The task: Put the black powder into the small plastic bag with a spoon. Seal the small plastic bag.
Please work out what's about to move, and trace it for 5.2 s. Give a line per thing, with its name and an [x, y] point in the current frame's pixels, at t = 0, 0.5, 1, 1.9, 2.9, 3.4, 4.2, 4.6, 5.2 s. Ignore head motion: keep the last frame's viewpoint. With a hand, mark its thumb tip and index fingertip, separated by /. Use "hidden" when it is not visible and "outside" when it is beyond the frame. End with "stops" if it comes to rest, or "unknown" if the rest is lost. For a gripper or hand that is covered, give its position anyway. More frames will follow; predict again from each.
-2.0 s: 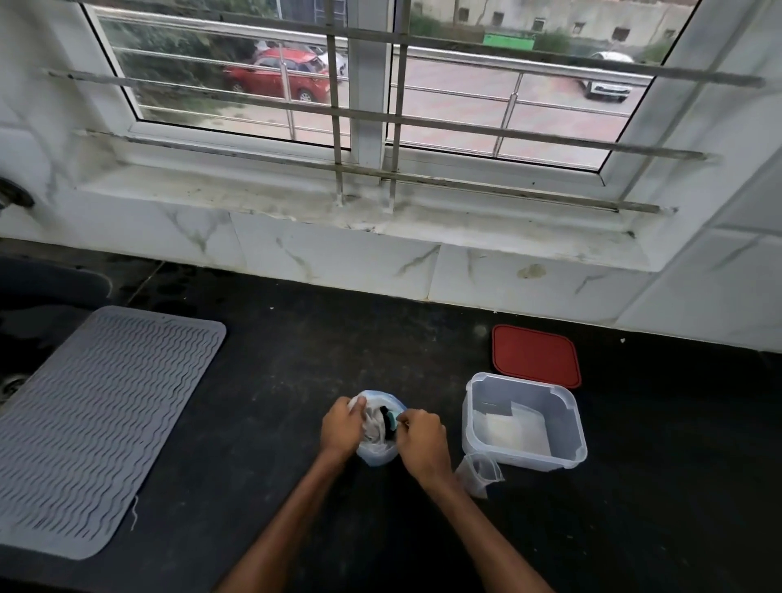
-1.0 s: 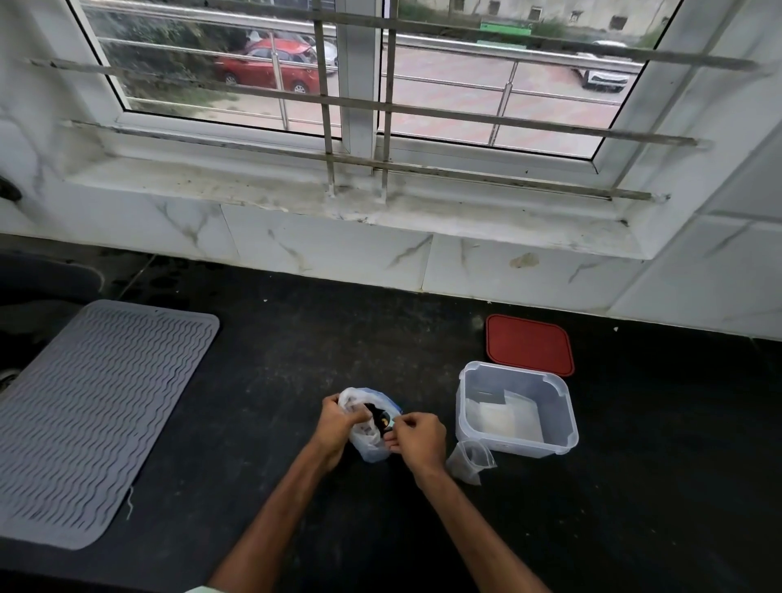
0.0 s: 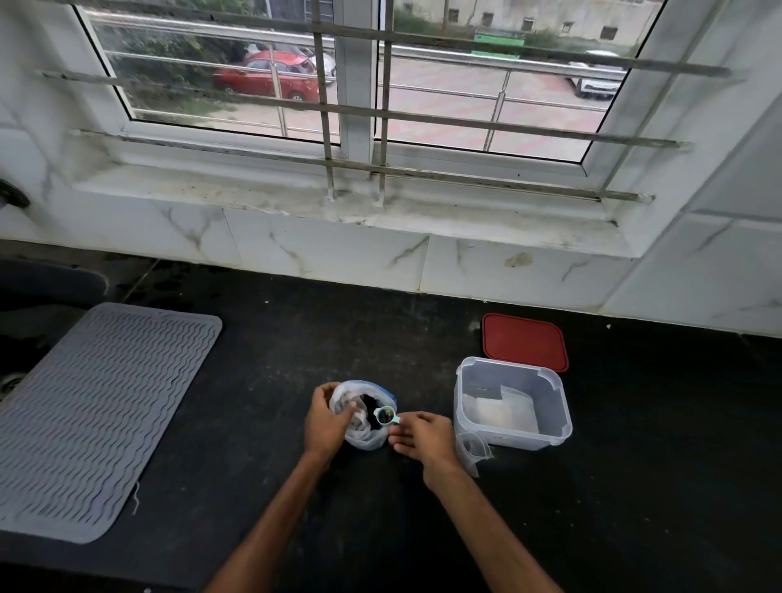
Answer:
light blue measuring spoon: [390, 417] [489, 427] [482, 446] [623, 453] [591, 461] stops
small clear zip bag: [474, 452] [474, 452] [474, 461] [497, 456] [483, 455] [478, 457] [480, 461] [487, 460] [487, 462]
left hand: [357, 405]/[341, 389] [439, 428]/[435, 406] [461, 449]/[466, 430] [573, 435]/[579, 421] [455, 451]/[462, 443] [456, 445]/[458, 444] [471, 453]/[467, 453] [475, 458]/[476, 455] [478, 459]/[477, 453]
right hand: [403, 424]/[394, 423] [504, 436]/[496, 431] [489, 456]/[481, 437] [628, 467]/[628, 456] [488, 460]/[489, 455] [494, 457]/[493, 455] [475, 454]/[473, 449] [473, 458]/[483, 452] [481, 459]/[485, 450]

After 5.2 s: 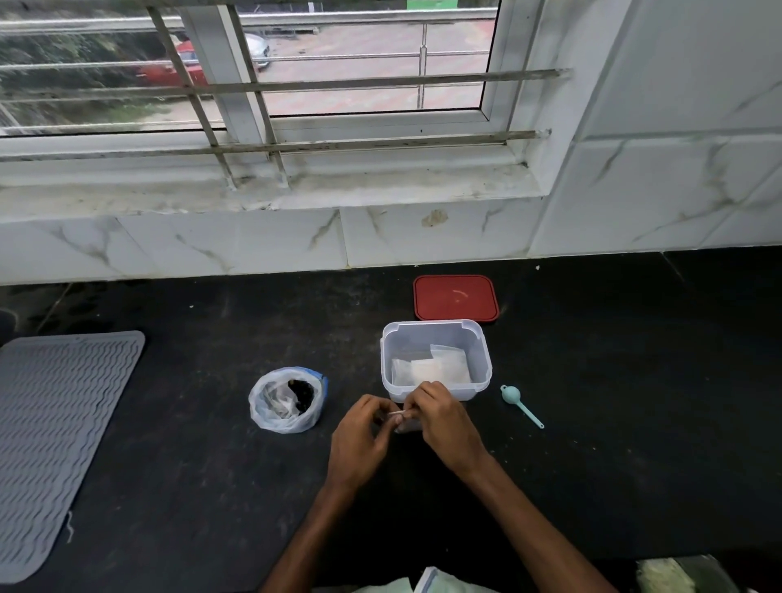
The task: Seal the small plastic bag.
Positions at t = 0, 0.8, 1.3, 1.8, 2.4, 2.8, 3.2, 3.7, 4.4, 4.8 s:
small clear zip bag: [406, 421] [411, 417] [415, 414] [435, 406] stops
small clear zip bag: hidden hidden [409, 370] [409, 370] [422, 373] [429, 374] [405, 359] [400, 362] [389, 367] [386, 362]
left hand: [399, 419]/[397, 413] [398, 411]/[394, 413] [403, 403]/[397, 403] [383, 383]/[383, 378] [369, 381]/[370, 377] [377, 357]/[376, 353] [397, 330]/[392, 352] [390, 346]/[386, 351] [407, 374]/[388, 330] [399, 365]/[388, 343]
right hand: [404, 418]/[406, 410] [424, 406]/[426, 406] [427, 401]/[430, 400] [435, 364]/[441, 365] [412, 373]/[404, 373] [414, 342]/[413, 345] [405, 337]/[397, 335] [405, 349]/[406, 345] [387, 349]/[383, 344] [386, 360]/[387, 356]

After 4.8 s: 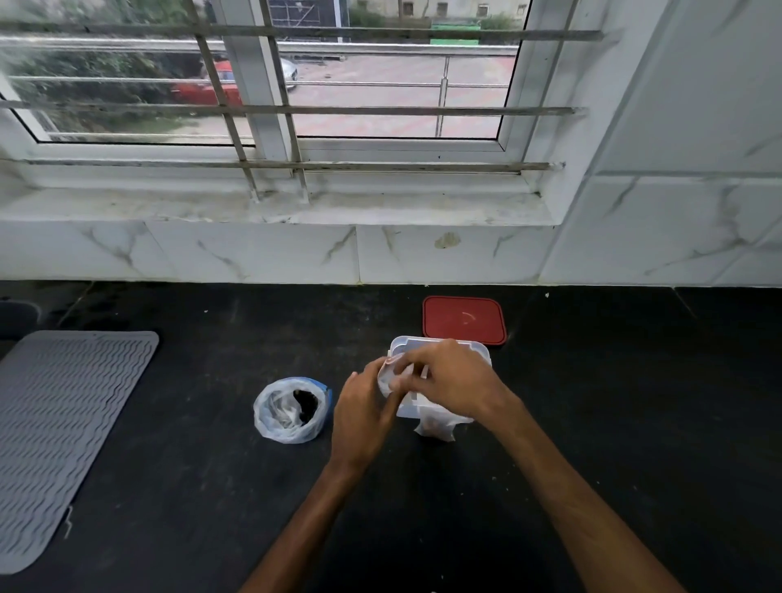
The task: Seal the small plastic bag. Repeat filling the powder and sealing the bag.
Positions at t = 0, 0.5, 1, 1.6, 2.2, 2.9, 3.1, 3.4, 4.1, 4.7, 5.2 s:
light blue measuring spoon: [521, 425] [521, 425] [521, 425] [521, 425] [518, 416] [423, 338] [319, 391] [300, 408] [306, 416] [308, 421] [301, 411]
small clear zip bag: [393, 378] [404, 423] [413, 425] [416, 424] [421, 430] stops
left hand: [406, 382]/[396, 359] [413, 438]/[398, 411] [433, 437]/[414, 408] [432, 439]/[413, 403] [435, 407]/[416, 372] [278, 387]/[252, 373] [288, 404]/[244, 416] [288, 421]/[278, 426] [287, 421]/[282, 413] [286, 422]/[270, 411] [278, 420]/[259, 409]
right hand: [393, 376]/[394, 373] [413, 433]/[409, 427] [433, 431]/[426, 425] [439, 429]/[423, 413] [510, 417]/[526, 408] [422, 343]/[413, 337] [331, 403]/[313, 391] [312, 405]/[315, 404] [319, 421]/[326, 433] [315, 427]/[315, 436] [311, 415]/[305, 426]

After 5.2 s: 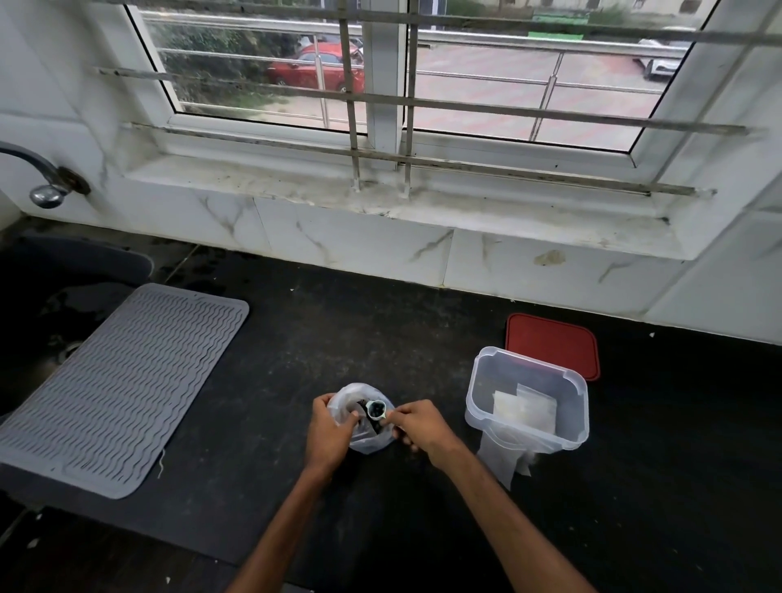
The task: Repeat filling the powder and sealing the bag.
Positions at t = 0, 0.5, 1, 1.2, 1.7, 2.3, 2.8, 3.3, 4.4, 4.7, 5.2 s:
light blue measuring spoon: [380, 412] [385, 421] [389, 432] [388, 432] [385, 428] [493, 413] [531, 436] [514, 447] [378, 417] stops
left hand: [354, 415]/[338, 400] [348, 422]/[343, 421] [352, 443]/[364, 435] [356, 432]/[349, 427] [352, 420]/[336, 395] [462, 427]/[431, 401] [533, 452]/[490, 423] [524, 456]/[505, 434] [361, 418]/[311, 410] [353, 423]/[325, 413] [360, 416]/[339, 417]
right hand: [388, 418]/[381, 428] [403, 422]/[401, 419] [395, 436]/[392, 451] [395, 435]/[389, 447] [392, 430]/[390, 440] [503, 417]/[491, 426] [539, 439]/[532, 450] [520, 456]/[519, 440] [379, 417]/[378, 420] [380, 423]/[384, 429] [389, 427]/[388, 444]

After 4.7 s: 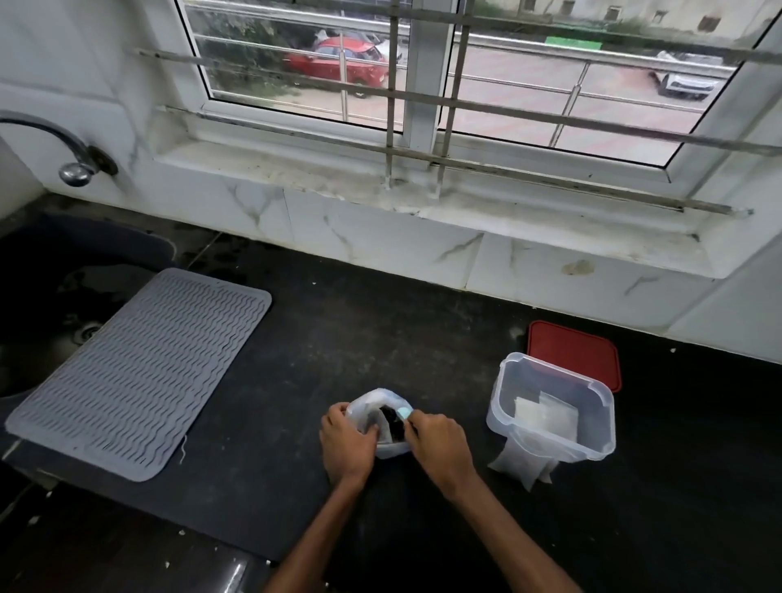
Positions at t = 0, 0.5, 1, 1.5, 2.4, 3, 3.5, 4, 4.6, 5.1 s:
light blue measuring spoon: [406, 415] [409, 419] [409, 423] [450, 414] [548, 450] [523, 425] [398, 419] [400, 422] [398, 425] [414, 423]
left hand: [377, 420]/[349, 408] [385, 413]/[363, 413] [378, 409]/[361, 406] [400, 401]/[383, 373] [527, 466]/[535, 458] [492, 435]/[488, 420] [387, 432]/[348, 439] [381, 424]/[374, 422] [378, 413]/[376, 419] [369, 406]/[337, 389]
right hand: [407, 422]/[409, 428] [414, 426]/[412, 443] [418, 427]/[411, 438] [461, 419]/[454, 424] [548, 456]/[546, 446] [525, 428]/[524, 425] [402, 420]/[401, 422] [407, 423]/[406, 436] [406, 425]/[403, 430] [423, 425]/[421, 430]

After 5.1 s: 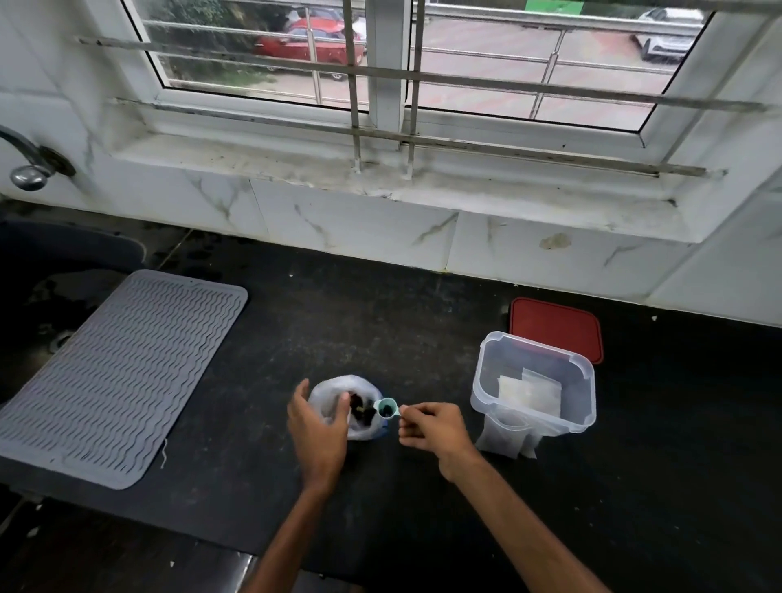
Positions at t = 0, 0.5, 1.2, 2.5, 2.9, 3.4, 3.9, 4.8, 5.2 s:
light blue measuring spoon: [391, 410] [540, 412] [520, 424] [639, 473] stops
small clear zip bag: [502, 435] [502, 435] [507, 441] [528, 438] [508, 437] [508, 451] [504, 454] [516, 453] [530, 451]
left hand: [345, 397]/[312, 382] [496, 439]/[505, 407] [494, 436]/[498, 424] [519, 429]/[525, 419] [479, 426]/[484, 423] [488, 438]/[487, 436] [491, 445]/[494, 443] [495, 441]/[496, 440] [512, 435]/[507, 437]
right hand: [401, 411]/[399, 417] [550, 418]/[545, 417] [520, 429]/[523, 417] [585, 454]/[585, 447] [521, 437]/[524, 422] [520, 451]/[525, 448] [507, 440]/[502, 439] [527, 446]/[525, 442] [540, 439]/[542, 435]

